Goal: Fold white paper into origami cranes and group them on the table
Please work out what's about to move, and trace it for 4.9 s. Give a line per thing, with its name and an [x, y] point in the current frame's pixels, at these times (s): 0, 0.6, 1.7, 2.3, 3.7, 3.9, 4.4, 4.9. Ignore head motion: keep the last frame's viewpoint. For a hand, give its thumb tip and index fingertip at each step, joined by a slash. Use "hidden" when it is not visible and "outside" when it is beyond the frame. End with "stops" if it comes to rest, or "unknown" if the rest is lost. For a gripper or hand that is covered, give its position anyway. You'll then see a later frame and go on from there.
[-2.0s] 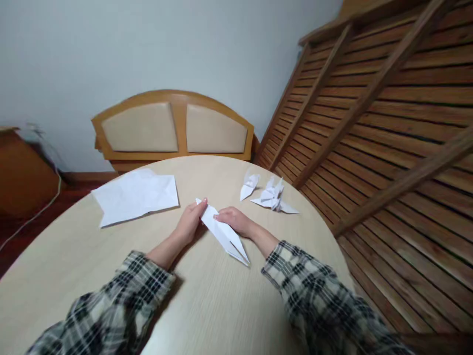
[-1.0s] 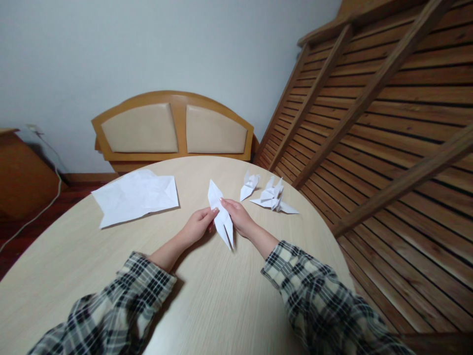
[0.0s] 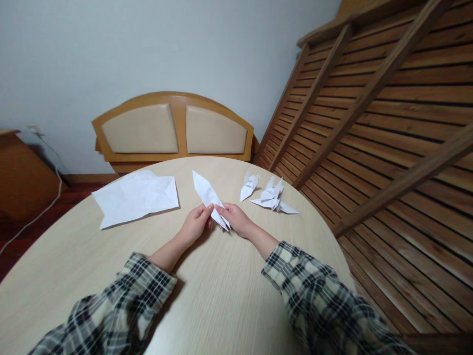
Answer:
partly folded white paper crane: [211, 201] [211, 197] [209, 193] [205, 193] [213, 199] [216, 202] [215, 206] [215, 210]
left hand: [216, 205]/[212, 218] [216, 204]/[213, 216] [217, 204]/[213, 218] [218, 205]/[213, 219] [219, 204]/[218, 219] [221, 208]/[221, 224] [219, 205]/[222, 220] [217, 203]/[221, 216]

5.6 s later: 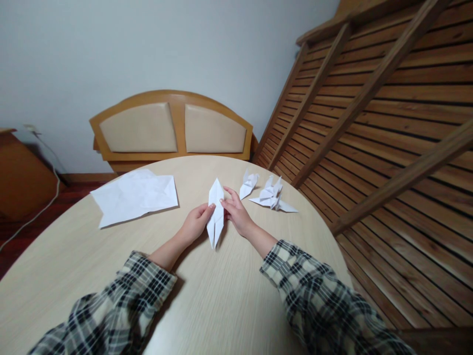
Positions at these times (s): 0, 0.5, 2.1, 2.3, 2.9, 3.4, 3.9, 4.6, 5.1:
right hand: [219, 200]/[221, 189] [219, 205]/[220, 190] [218, 209]/[217, 203] stops

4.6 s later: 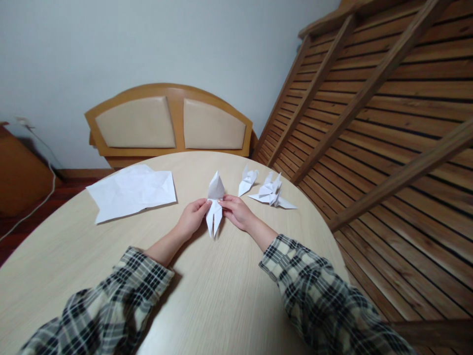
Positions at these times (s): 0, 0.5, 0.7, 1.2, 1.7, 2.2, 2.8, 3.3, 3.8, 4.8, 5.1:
right hand: [216, 203]/[215, 201] [215, 203]/[213, 201] [216, 203]/[215, 201] [216, 203]/[215, 201] [216, 204]/[212, 201] [216, 206]/[209, 202] [218, 205]/[211, 203] [222, 191]/[224, 197] [215, 196]/[216, 207] stops

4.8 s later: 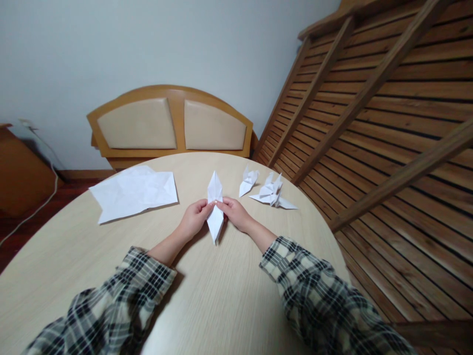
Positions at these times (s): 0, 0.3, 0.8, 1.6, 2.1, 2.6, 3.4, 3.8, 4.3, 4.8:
left hand: [216, 205]/[215, 211] [216, 203]/[215, 209] [217, 202]/[216, 210] [216, 201]/[215, 213] [216, 201]/[214, 212] [217, 205]/[211, 200] [218, 207]/[218, 206] [217, 202]/[217, 209] [217, 204]/[218, 207] [214, 203]/[213, 212]
right hand: [212, 201]/[215, 210] [214, 200]/[214, 208] [215, 198]/[215, 207] [213, 200]/[214, 209] [215, 199]/[217, 209] [220, 193]/[217, 200] [213, 203]/[221, 202] [213, 206]/[223, 197] [213, 203]/[216, 205] [214, 203]/[218, 206]

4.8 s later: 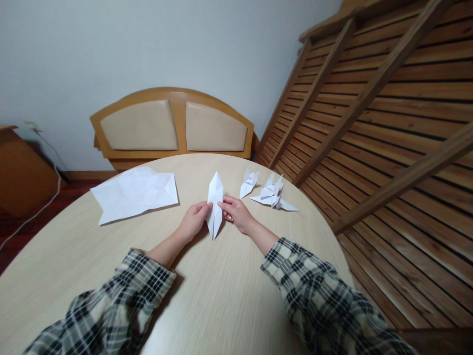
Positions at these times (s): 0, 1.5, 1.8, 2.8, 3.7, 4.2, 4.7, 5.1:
partly folded white paper crane: [215, 206] [214, 214] [214, 216] [216, 213] [216, 215] [214, 212] [214, 211] [216, 208]
left hand: [215, 204]/[213, 214] [213, 203]/[215, 207] [212, 196]/[216, 208] [217, 206]/[218, 205] [219, 208]/[218, 206] [220, 209]/[215, 204] [219, 208]/[214, 202] [223, 213]/[217, 203]

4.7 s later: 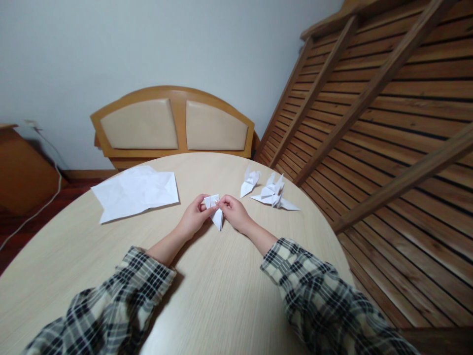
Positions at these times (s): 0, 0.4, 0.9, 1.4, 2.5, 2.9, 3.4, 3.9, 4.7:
left hand: [220, 207]/[215, 201] [223, 212]/[218, 202] [220, 210]/[214, 201] [222, 213]/[217, 202] [222, 213]/[217, 201] [221, 208]/[215, 199] [217, 201]/[216, 201] [219, 204]/[217, 206] [215, 203]/[212, 214]
right hand: [215, 202]/[220, 208] [217, 198]/[222, 206] [215, 200]/[221, 208] [221, 194]/[222, 205] [217, 198]/[221, 208] stops

